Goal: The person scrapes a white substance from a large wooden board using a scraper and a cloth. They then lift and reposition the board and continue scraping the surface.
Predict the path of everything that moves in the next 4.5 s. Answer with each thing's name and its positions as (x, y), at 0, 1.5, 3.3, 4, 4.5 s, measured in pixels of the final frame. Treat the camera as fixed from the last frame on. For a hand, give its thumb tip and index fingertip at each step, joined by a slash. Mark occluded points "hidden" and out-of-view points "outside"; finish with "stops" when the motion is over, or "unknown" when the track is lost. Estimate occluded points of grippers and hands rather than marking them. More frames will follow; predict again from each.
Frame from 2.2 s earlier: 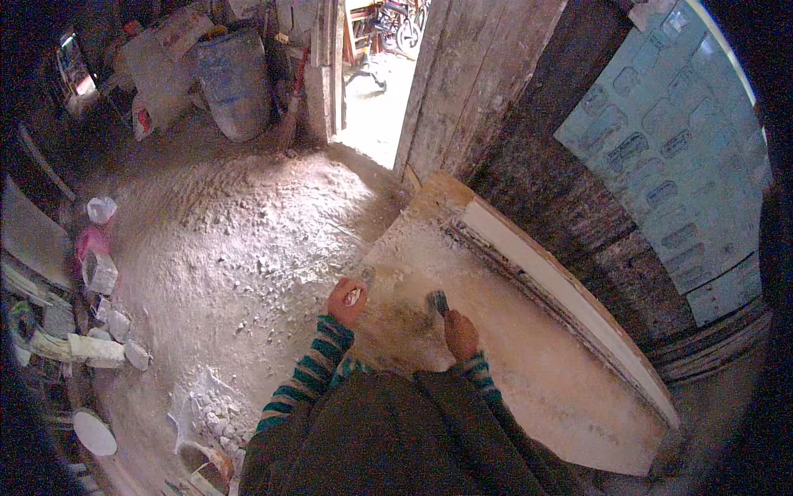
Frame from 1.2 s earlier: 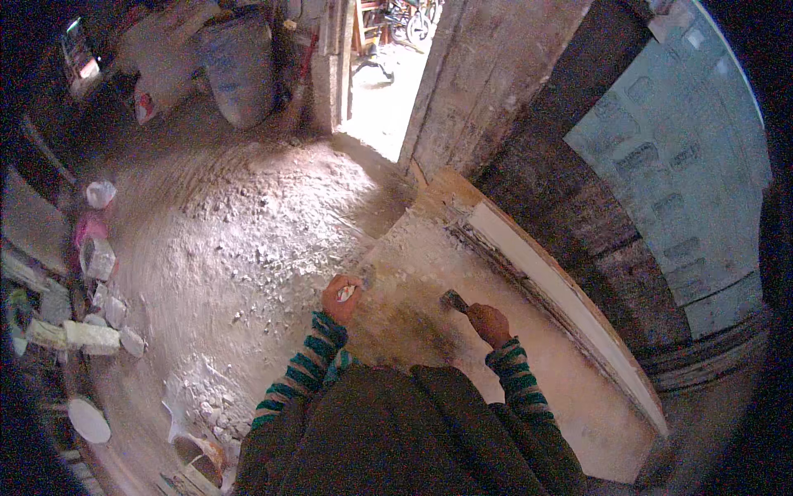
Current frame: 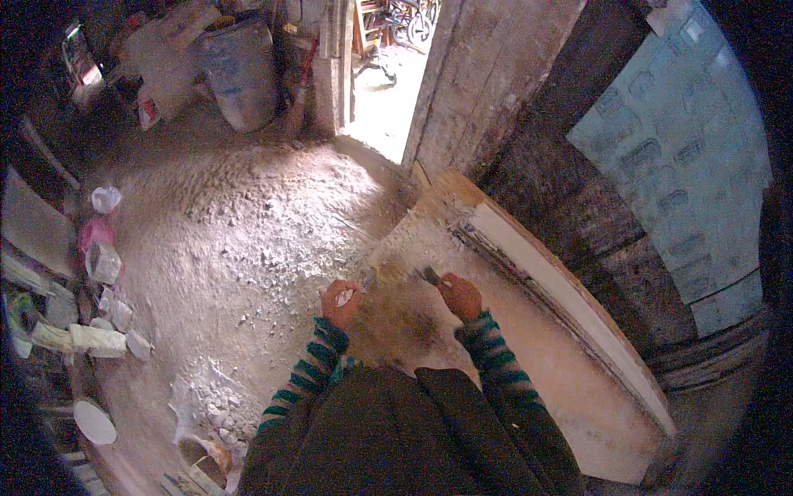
dark metal scraper: (435, 279) (420, 286) (437, 347) (373, 291) (399, 327)
white-handled paintbrush: (354, 290) (338, 313) (302, 264) (290, 308) (310, 326)
left hand: (356, 291)/(355, 288) (339, 320)/(333, 316) (318, 270)/(317, 267) (290, 313)/(285, 309) (311, 327)/(308, 325)
right hand: (438, 285)/(445, 282) (427, 293)/(440, 292) (445, 362)/(455, 362) (382, 301)/(392, 300) (408, 336)/(418, 335)

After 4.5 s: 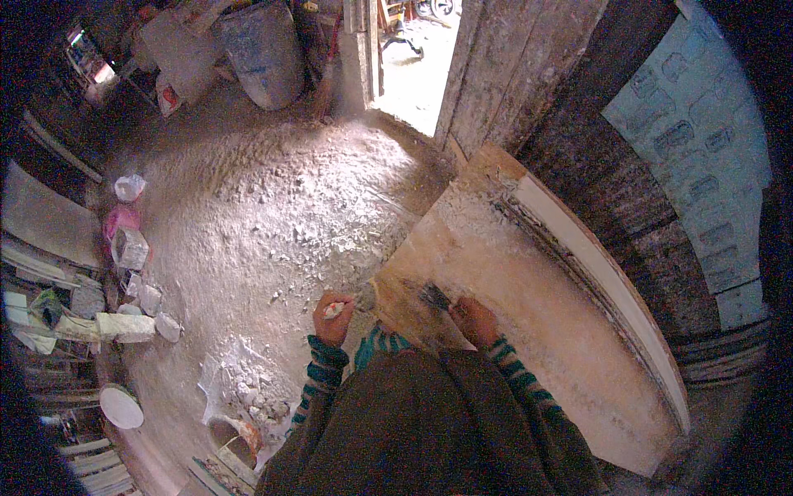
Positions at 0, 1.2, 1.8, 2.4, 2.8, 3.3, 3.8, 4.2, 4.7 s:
dark metal scraper: (440, 301) (434, 322) (473, 324) (492, 339) (463, 300) (446, 260) (466, 283) (433, 228) (510, 308)
white-handled paintbrush: (351, 303) (300, 270) (353, 300) (357, 228) (349, 259) (410, 282) (355, 225) (413, 269) (375, 206)
left hand: (351, 303)/(348, 301) (299, 272)/(295, 271) (358, 304)/(355, 297) (358, 226)/(358, 221) (346, 261)/(342, 257) (406, 286)/(404, 280) (356, 229)/(353, 225) (412, 268)/(411, 265) (378, 205)/(374, 203)
right hand: (448, 311)/(458, 310) (445, 333)/(451, 328) (479, 335)/(489, 336) (494, 354)/(500, 357) (468, 311)/(474, 310) (455, 268)/(463, 270) (473, 292)/(480, 295) (441, 239)/(451, 242) (516, 317)/(522, 322)

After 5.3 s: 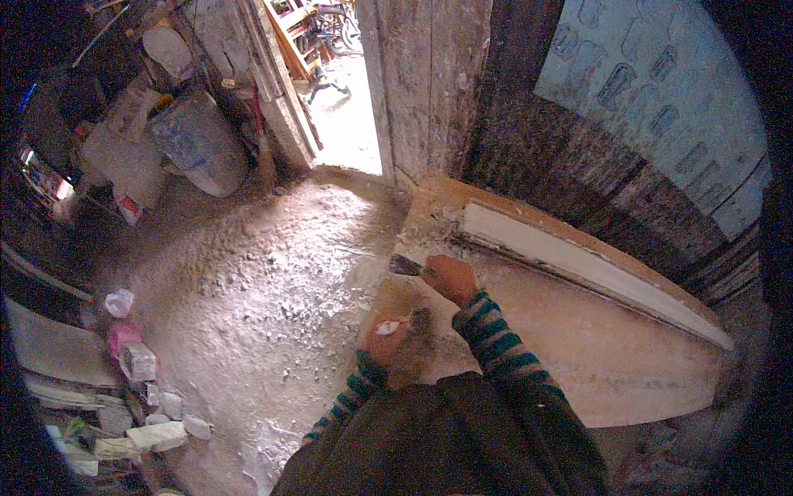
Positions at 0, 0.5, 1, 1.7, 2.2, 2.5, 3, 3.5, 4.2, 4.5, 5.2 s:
dark metal scraper: (411, 268) (526, 310) (457, 262) (521, 290) (519, 292) (512, 290) (505, 288) (505, 280) (503, 283) (474, 264) (484, 278)
white-handled paintbrush: (405, 324) (362, 269) (352, 308) (419, 308) (421, 310) (418, 310) (410, 309) (417, 308) stops
left hand: (407, 325)/(404, 320) (365, 271)/(362, 268) (352, 307)/(347, 305) (418, 308)/(418, 307) (420, 309)/(418, 309) (415, 308)/(414, 304) (403, 304)/(404, 306) (417, 304)/(415, 307) stops
right hand: (424, 275)/(434, 273) (533, 318)/(541, 319) (464, 272)/(474, 269) (526, 299)/(536, 300) (526, 297)/(536, 300) (518, 294)/(530, 296) (514, 298)/(522, 300) (508, 287)/(518, 289) (507, 291)/(516, 292) (483, 272)/(491, 271) (491, 281)/(505, 282)

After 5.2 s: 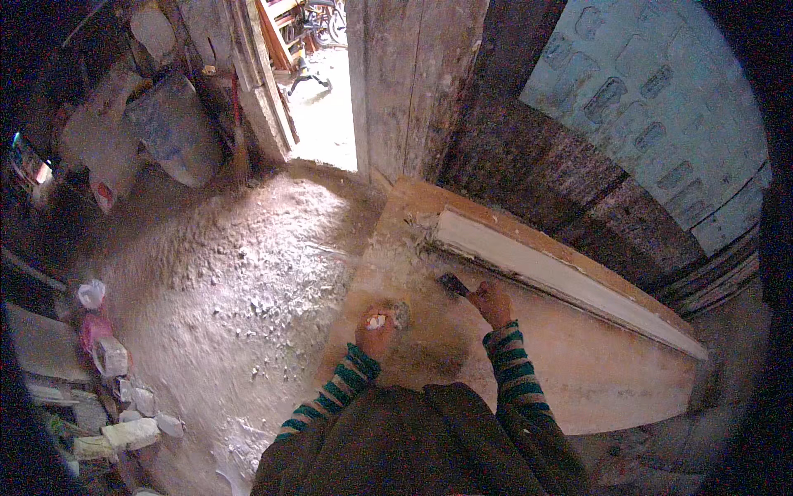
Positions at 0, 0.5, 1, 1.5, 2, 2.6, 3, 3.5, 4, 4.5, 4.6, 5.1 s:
dark metal scraper: (458, 288) (460, 289) (454, 308) (448, 302) (430, 281) (431, 261) (426, 282) (432, 290) (429, 284) (413, 276) (417, 283) (401, 276)
white-handled paintbrush: (389, 317) (393, 318) (392, 318) (394, 319) (394, 318) (392, 317) (396, 320) (395, 318) (399, 319) (395, 319) (392, 319) (399, 331)
left hand: (387, 316)/(387, 313) (393, 314)/(393, 316) (390, 315)/(389, 315) (396, 316)/(393, 317) (395, 316)/(393, 315) (395, 317)/(393, 314) (399, 321)/(395, 318) (395, 317)/(394, 316) (402, 319)/(399, 318) (398, 318)/(394, 319) (396, 317)/(392, 315) (403, 340)/(404, 331)
right hand: (465, 291)/(479, 293) (465, 297)/(477, 298) (459, 311)/(472, 314) (455, 308)/(467, 312) (436, 286)/(450, 286) (431, 275)/(443, 278) (431, 288)/(445, 288) (434, 293)/(448, 296) (435, 288)/(448, 290) (422, 282)/(435, 285) (426, 287)/(441, 290) (410, 282)/(425, 284)

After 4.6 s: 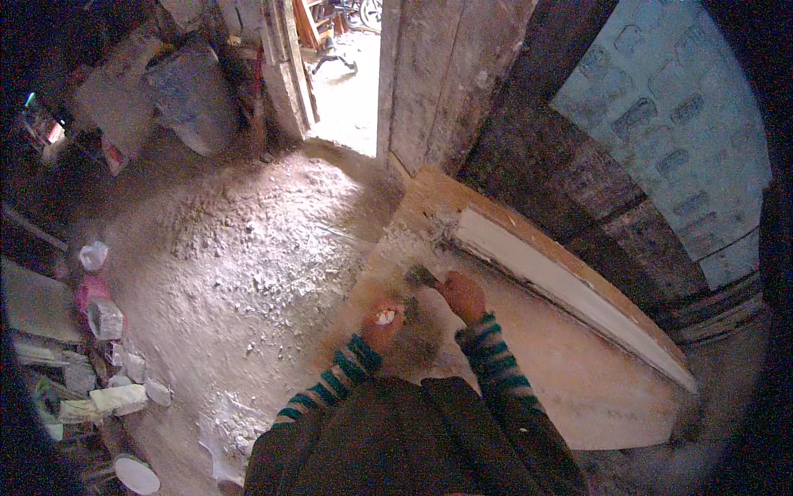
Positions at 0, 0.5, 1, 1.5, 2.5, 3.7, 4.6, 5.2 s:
dark metal scraper: (428, 279) (412, 270) (398, 249) (423, 262) (496, 350) (463, 337) (457, 341) (436, 337)
white-handled paintbrush: (398, 314) (404, 326) (403, 326) (407, 326) (402, 247) (382, 275) (334, 273) (353, 326)
left hand: (402, 311)/(398, 310) (407, 335)/(409, 327) (406, 333)/(407, 326) (408, 334)/(409, 328) (403, 246)/(401, 245) (374, 270)/(373, 269) (336, 276)/(331, 269) (344, 328)/(346, 323)
right hand: (436, 284)/(451, 288) (421, 278)/(435, 281) (408, 257)/(420, 259) (428, 269)/(438, 269) (500, 367)/(505, 371) (471, 353)/(477, 351) (463, 357)/(468, 352) (441, 357)/(446, 349)

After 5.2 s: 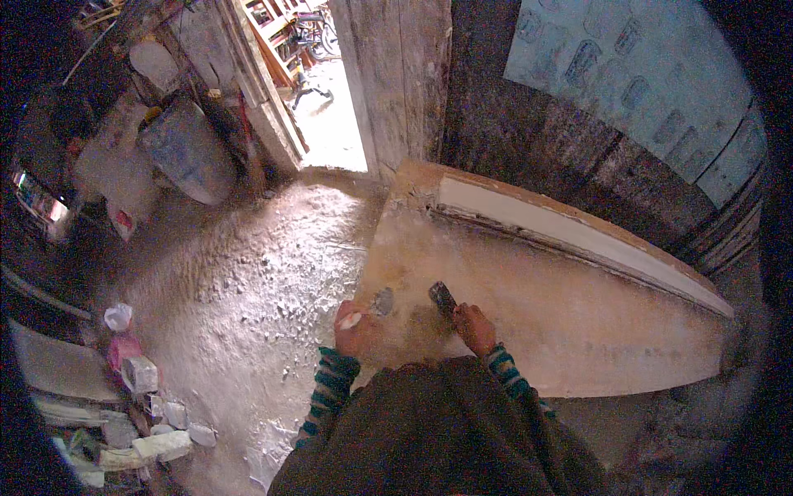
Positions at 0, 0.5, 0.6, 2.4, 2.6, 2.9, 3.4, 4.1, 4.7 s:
dark metal scraper: (446, 303) (500, 311) (509, 318) (509, 324) (506, 324) (507, 315) (497, 318) (485, 318) (502, 299)
white-handled paintbrush: (368, 310) (468, 316) (447, 312) (319, 341) (303, 331) (447, 315) (368, 255) (347, 231) (393, 233)
left hand: (361, 314)/(361, 309) (461, 310)/(457, 306) (446, 308)/(443, 305) (318, 345)/(316, 341) (308, 330)/(304, 328) (435, 314)/(432, 308) (370, 260)/(364, 253) (355, 231)/(353, 230) (395, 233)/(390, 231)
right hand: (455, 320)/(459, 312) (507, 327)/(510, 324) (512, 334)/(516, 332) (520, 340)/(520, 335) (517, 341)/(517, 336) (516, 334)/(518, 329) (500, 337)/(504, 333) (490, 338)/(493, 336) (505, 318)/(509, 315)

